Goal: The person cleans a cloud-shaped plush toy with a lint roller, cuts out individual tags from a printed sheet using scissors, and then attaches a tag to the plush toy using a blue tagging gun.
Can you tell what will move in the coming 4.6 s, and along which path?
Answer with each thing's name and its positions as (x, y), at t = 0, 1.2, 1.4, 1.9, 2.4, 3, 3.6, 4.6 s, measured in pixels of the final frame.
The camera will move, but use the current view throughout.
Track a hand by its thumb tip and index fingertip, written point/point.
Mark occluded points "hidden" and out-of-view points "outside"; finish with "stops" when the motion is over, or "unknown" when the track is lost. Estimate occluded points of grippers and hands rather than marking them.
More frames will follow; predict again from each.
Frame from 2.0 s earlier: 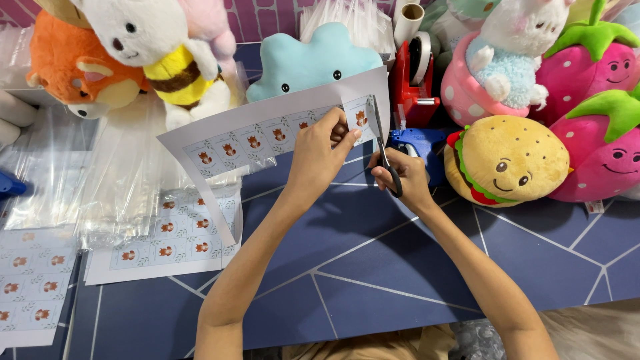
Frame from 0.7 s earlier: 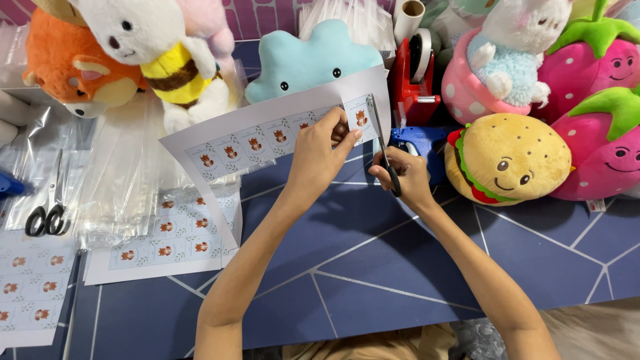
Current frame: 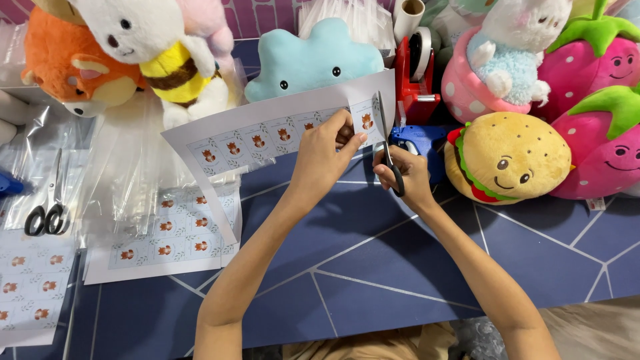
black-handled scissors: (387, 150) (392, 153) (392, 152) (390, 151) (390, 150) (391, 142) (432, 162) (399, 189)
partly cut printed tag sheet: (275, 129) (282, 134) (282, 133) (282, 134) (281, 133) (277, 131) (276, 96) (331, 71)
single small bear tag: (367, 120) (374, 130) (375, 129) (373, 129) (371, 127) (364, 119) (355, 120) (342, 143)
left hand: (364, 134)/(354, 133) (372, 144)/(361, 141) (371, 143)/(360, 141) (372, 143)/(360, 139) (368, 141)/(357, 137) (355, 128)/(353, 126) (346, 131)/(347, 126) (331, 138)/(341, 129)
right hand: (370, 164)/(374, 164) (375, 164)/(374, 164) (374, 163)/(375, 164) (372, 164)/(375, 164) (371, 163)/(377, 164) (384, 172)/(382, 154) (458, 194)/(454, 183) (407, 214)/(409, 202)

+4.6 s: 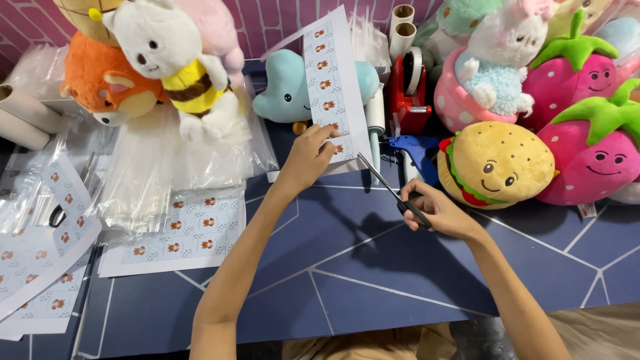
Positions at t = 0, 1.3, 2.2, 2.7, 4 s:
black-handled scissors: (393, 192) (377, 183) stops
single small bear tag: (339, 149) (345, 150) (354, 156) stops
left hand: (329, 144)/(339, 137) (347, 147)/(338, 143) (363, 154)/(351, 145) stops
right hand: (400, 215)/(402, 204) (374, 205)/(378, 205) (387, 204)/(371, 202) (389, 202)/(376, 198) (385, 207)/(372, 199)

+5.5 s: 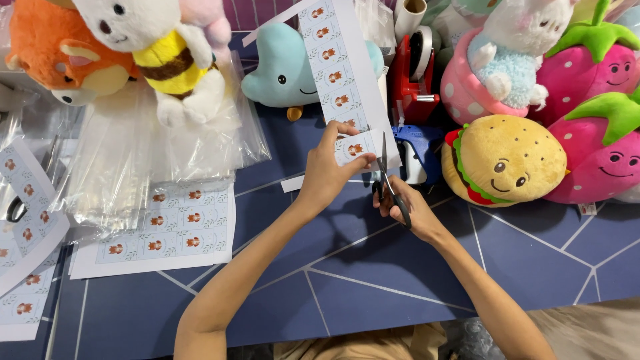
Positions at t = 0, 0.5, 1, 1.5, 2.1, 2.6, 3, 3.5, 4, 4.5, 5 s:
right hand: (388, 212)/(375, 196) (384, 210)/(372, 194) (382, 211)/(371, 196) (380, 206)/(373, 196) stops

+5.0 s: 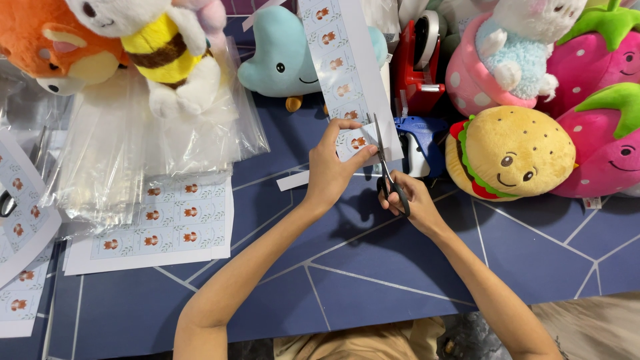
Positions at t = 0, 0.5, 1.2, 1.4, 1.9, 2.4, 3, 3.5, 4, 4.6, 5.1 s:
black-handled scissors: (384, 165) (384, 165) (383, 165) (383, 165) (383, 165) (383, 165) (383, 164) (388, 163) (423, 159) (405, 182) (405, 200)
single small bear tag: (358, 143) (358, 142) (357, 143) (357, 142) (356, 142) (357, 142) (357, 142) (353, 145) (327, 112) (331, 139) (356, 154)
left hand: (378, 145)/(358, 123) (378, 146)/(358, 125) (377, 146)/(358, 126) (378, 146)/(358, 125) (377, 146)/(358, 126) (377, 145)/(359, 125) (377, 145)/(358, 124) (359, 132)/(353, 120) (326, 112)/(324, 88) (322, 136)/(320, 118) (341, 144)/(336, 130)
right hand: (385, 196)/(384, 195) (382, 195)/(384, 197) (378, 193)/(383, 197) (379, 193)/(383, 196) (378, 193)/(383, 197) (379, 191)/(383, 197) (377, 190)/(384, 197) (380, 186)/(385, 194) (430, 181)/(439, 171) (411, 186)/(412, 179) (368, 153)/(368, 152)

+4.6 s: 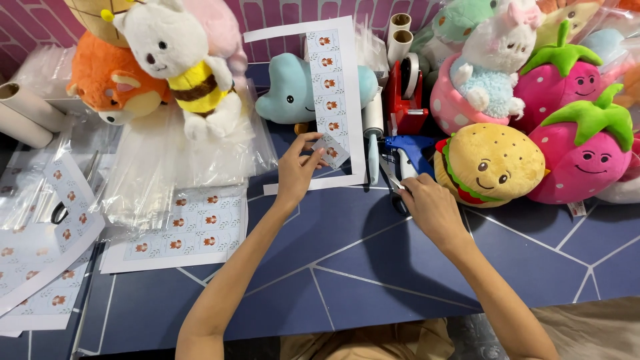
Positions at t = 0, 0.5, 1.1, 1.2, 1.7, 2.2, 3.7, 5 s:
black-handled scissors: (396, 186) (396, 200) (396, 200) (396, 200) (396, 200) (396, 200) (396, 200) hidden
partly cut printed tag sheet: (334, 85) (334, 86) (334, 95) (330, 97) (314, 109) (351, 97) (360, 138) (359, 166)
single small bear tag: (332, 152) (355, 166) (384, 155) (381, 156) (358, 159) (330, 162) (330, 162) hidden
left hand: (324, 148)/(323, 134) (341, 156)/(336, 145) (332, 135)/(323, 126) (324, 133)/(317, 126) (310, 155)/(299, 142) (289, 168)/(278, 155) (216, 142)/(219, 125) (215, 156)/(224, 137)
right hand: (403, 193)/(404, 188) (365, 164)/(365, 164) (394, 157)/(396, 155) (391, 159)/(393, 156) (353, 139)/(350, 140) (365, 115)/(365, 89) (378, 146)/(374, 128) (372, 171)/(365, 153)

